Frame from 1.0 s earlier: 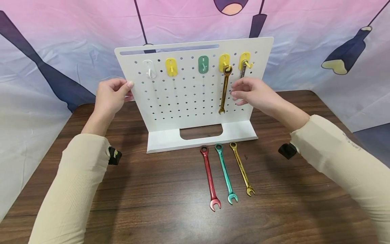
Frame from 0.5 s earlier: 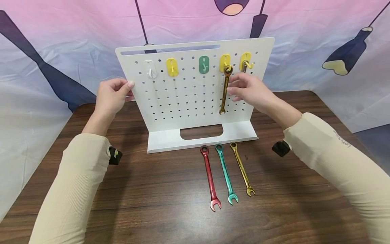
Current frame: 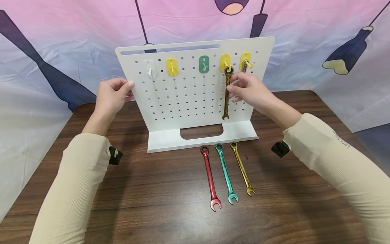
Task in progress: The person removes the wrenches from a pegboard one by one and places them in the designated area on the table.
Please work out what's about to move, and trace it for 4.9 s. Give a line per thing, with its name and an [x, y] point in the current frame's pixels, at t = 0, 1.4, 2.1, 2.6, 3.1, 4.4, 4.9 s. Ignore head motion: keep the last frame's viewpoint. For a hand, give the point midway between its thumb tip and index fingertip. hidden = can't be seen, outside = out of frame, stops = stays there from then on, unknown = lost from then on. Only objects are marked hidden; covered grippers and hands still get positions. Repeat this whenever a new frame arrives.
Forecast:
gold ratchet wrench: [227, 93] [235, 99] [237, 96] [240, 100] [244, 108] [258, 154] [258, 162]
right hand: [223, 86] [227, 88] [228, 84] [232, 88] [237, 97] [250, 143] [250, 152]

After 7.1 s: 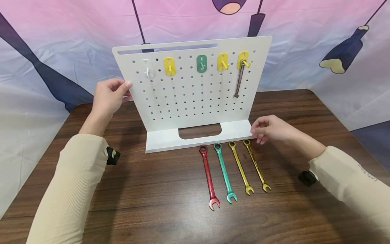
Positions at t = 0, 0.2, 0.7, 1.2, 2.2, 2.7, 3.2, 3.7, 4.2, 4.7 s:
small silver wrench: [239, 80] [239, 80] [239, 80] [239, 80] [236, 81] [240, 84] [246, 89] [250, 90] [252, 86] [257, 95]
right hand: [248, 132] [247, 125] [239, 103] [236, 80] [235, 77] [236, 79] [241, 84] [244, 84] [247, 80] [251, 88]

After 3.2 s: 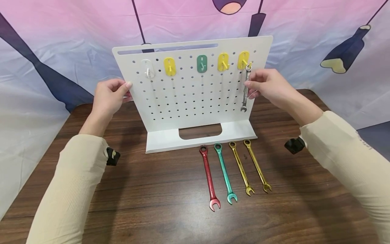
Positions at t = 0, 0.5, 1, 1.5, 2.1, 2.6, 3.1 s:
small silver wrench: [246, 89] [250, 90] [253, 86] [258, 96] [264, 133] [268, 151] [268, 155]
right hand: [242, 84] [245, 84] [247, 80] [251, 89] [258, 126] [263, 145] [262, 150]

